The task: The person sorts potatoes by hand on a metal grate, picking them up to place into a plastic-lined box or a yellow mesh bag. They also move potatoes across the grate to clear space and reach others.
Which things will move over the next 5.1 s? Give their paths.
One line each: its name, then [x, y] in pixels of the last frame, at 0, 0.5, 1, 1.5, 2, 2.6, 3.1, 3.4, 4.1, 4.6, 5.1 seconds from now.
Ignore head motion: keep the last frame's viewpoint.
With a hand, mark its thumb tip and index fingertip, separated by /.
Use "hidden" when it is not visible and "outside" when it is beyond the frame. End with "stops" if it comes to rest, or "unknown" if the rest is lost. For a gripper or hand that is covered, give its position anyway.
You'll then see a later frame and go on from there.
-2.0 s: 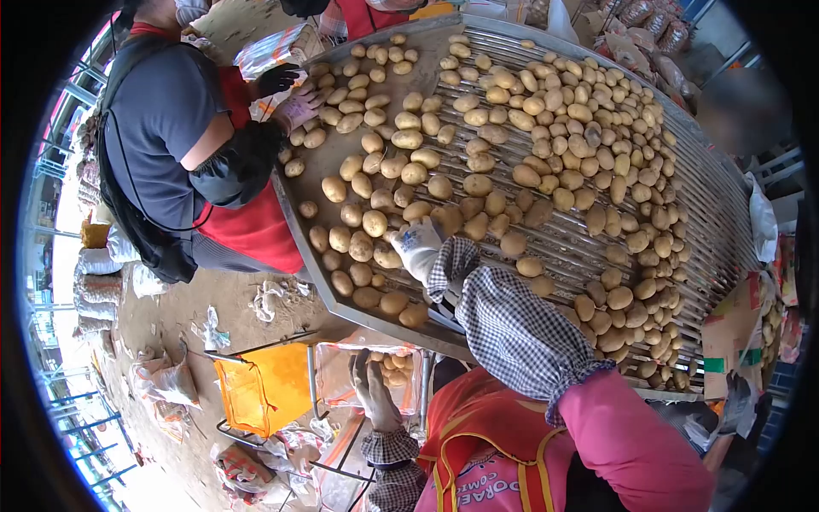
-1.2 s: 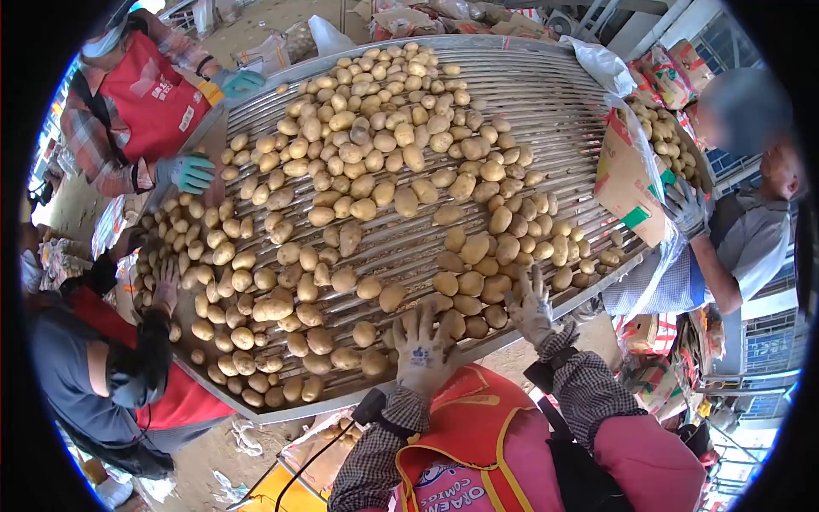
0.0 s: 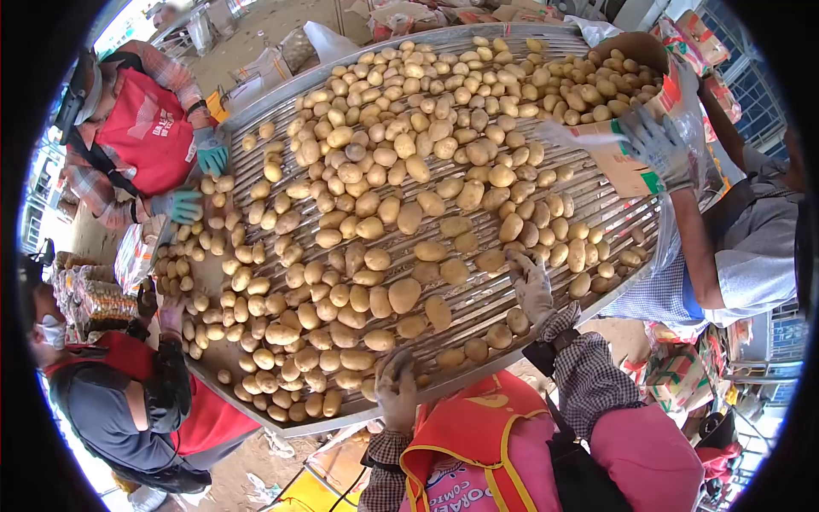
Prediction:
left hand: [407, 367]/[404, 351] [374, 407]/[391, 407] outside/[325, 500] [319, 463]/[308, 455] [449, 371]/[430, 342] [308, 325]/[286, 306] [284, 278]/[269, 261] [340, 157]/[331, 133] [335, 195]/[322, 177] [328, 309]/[312, 282] [396, 360]/[374, 337]
right hand: [510, 280]/[505, 259] [408, 318]/[395, 298] [384, 417]/[348, 411] [388, 418]/[358, 399] [458, 345]/[469, 301] [273, 292]/[280, 262] [339, 236]/[328, 207] [358, 146]/[357, 121] [335, 194]/[338, 169] [361, 329]/[342, 299] [446, 283]/[443, 246]

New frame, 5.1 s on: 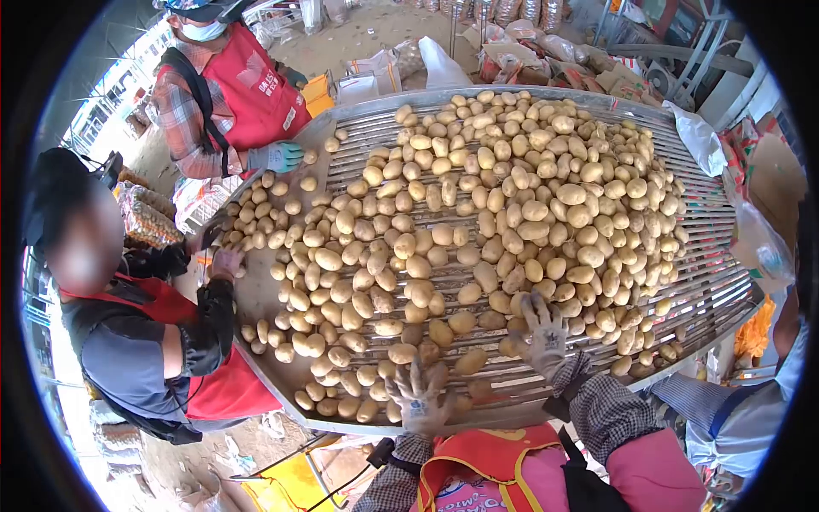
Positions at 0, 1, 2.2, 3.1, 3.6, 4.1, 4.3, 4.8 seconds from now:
handful of potatoes: hidden [400, 379] [423, 381] [409, 379] [399, 403] [372, 484] [374, 467] hidden
left hand: [448, 389]/[436, 363] [380, 361]/[396, 352] [422, 370]/[431, 352] [384, 369]/[411, 346] [374, 399]/[395, 377] [350, 475]/[360, 455] [353, 470]/[361, 462] [370, 451]/[366, 441]
right hand: [517, 333]/[525, 300] [419, 331]/[408, 311] [425, 313]/[429, 299] [432, 332]/[414, 314] [388, 265]/[382, 247] [493, 374]/[484, 356] [506, 400]/[496, 374] [375, 405]/[354, 387]

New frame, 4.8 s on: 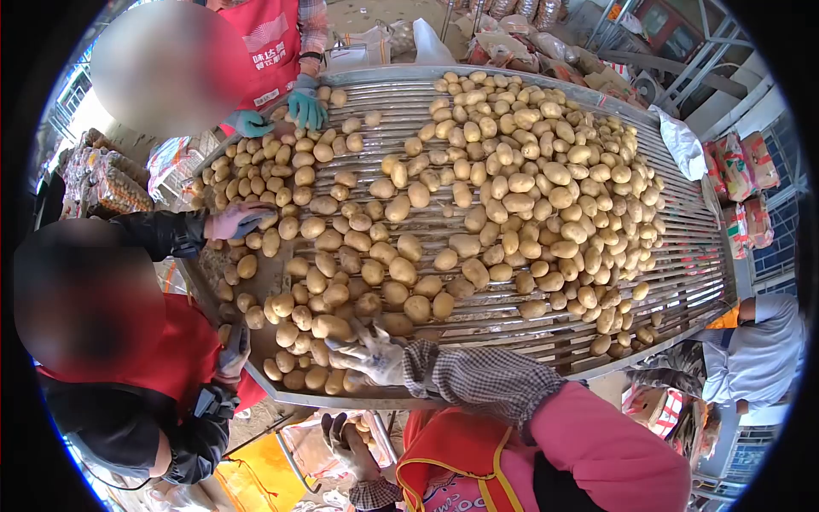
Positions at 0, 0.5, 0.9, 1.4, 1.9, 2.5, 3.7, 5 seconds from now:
handful of potatoes: hidden hidden [430, 360] [432, 387] [398, 383] [444, 374] [352, 473] hidden
left hand: [346, 427]/[341, 416] [386, 391]/[384, 378] [416, 345]/[431, 339] [434, 375]/[439, 351] [374, 369]/[393, 351] [419, 342]/[455, 331] [321, 467]/[337, 445] [378, 400]/[387, 396]
right hand: [351, 375]/[329, 354] [438, 271]/[423, 257] [456, 336]/[448, 307] [462, 336]/[457, 307] [412, 338]/[408, 309] [501, 295]/[498, 261] [351, 452]/[348, 445] [520, 311]/[540, 284]

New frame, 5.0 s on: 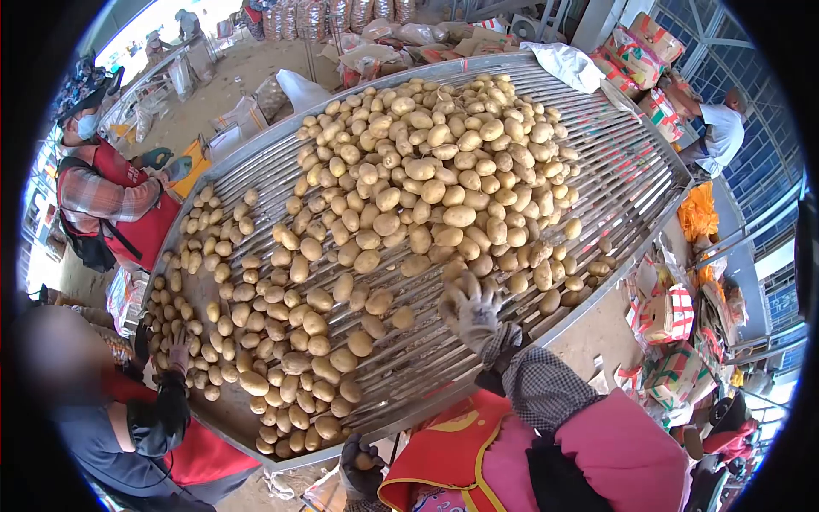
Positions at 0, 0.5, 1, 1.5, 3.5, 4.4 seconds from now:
small round potato: [365, 461] [389, 397] [299, 339] hidden hidden hidden
handful of potatoes: hidden hidden hidden hidden [368, 397] [360, 419]
left hand: [349, 441]/[357, 434] [385, 386]/[389, 375] [287, 323]/[294, 322] [310, 252]/[304, 240] [364, 381]/[365, 366] [330, 409]/[359, 393]
right hand: [439, 313]/[447, 280] [418, 350]/[409, 303] [293, 308]/[283, 275] [353, 182]/[354, 156] [320, 256]/[312, 256] [330, 345]/[324, 331]

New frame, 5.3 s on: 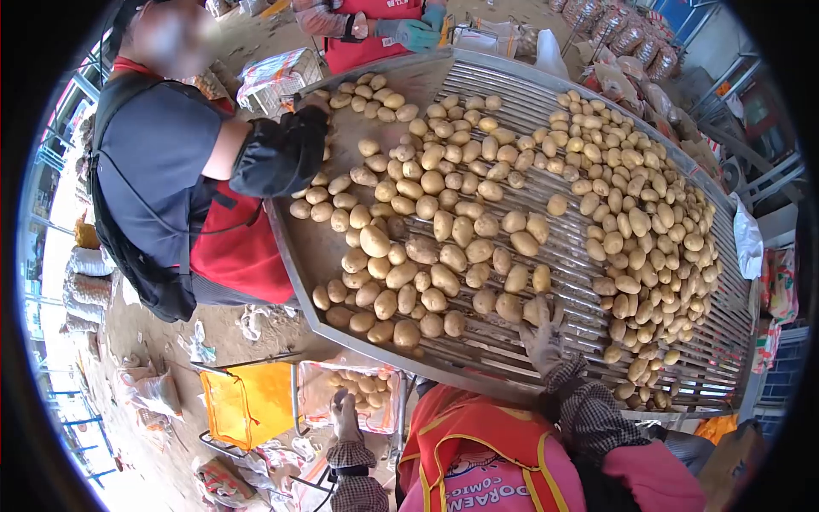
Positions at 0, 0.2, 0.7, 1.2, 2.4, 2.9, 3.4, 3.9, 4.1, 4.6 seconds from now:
handful of potatoes: hidden hidden hidden hidden [385, 337] [372, 363] [374, 350] [382, 345] [379, 347] [361, 420]
left hand: [350, 396]/[344, 391] [375, 372]/[361, 356] [423, 337]/[409, 310] [417, 333]/[412, 315] [373, 346]/[372, 324] [368, 345]/[372, 320] [351, 330]/[385, 316] [349, 329]/[379, 315] [349, 329]/[382, 316] [344, 408]/[360, 402]
right hand: [523, 327]/[539, 294] [489, 313]/[509, 273] [443, 282]/[460, 238] [423, 198]/[430, 177] [395, 334]/[386, 314] [372, 310]/[362, 294] [384, 250]/[383, 239] [418, 249]/[413, 229] [413, 248]/[409, 229] [361, 401]/[346, 381]

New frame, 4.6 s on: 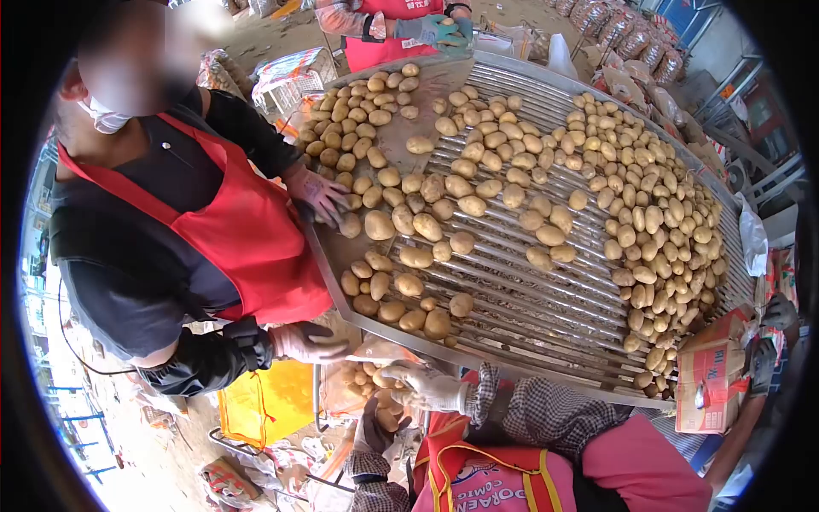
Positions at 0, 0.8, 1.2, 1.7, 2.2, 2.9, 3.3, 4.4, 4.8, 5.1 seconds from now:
left hand: [371, 400]/[386, 395] [465, 286]/[462, 264] [510, 275]/[520, 248] [498, 276]/[500, 256] [505, 268]/[511, 247] [521, 258]/[530, 238] [644, 176]/[641, 151] [610, 185]/[607, 163] [577, 224]/[584, 196] [539, 291]/[556, 274]
right hand: [393, 390]/[380, 368] [508, 281]/[535, 243] [531, 233]/[568, 197] [454, 164]/[460, 133] [509, 146]/[523, 134] [678, 202]/[689, 191] [658, 168]/[671, 162] [621, 183]/[625, 170] [567, 269]/[578, 236] [596, 289]/[605, 263]

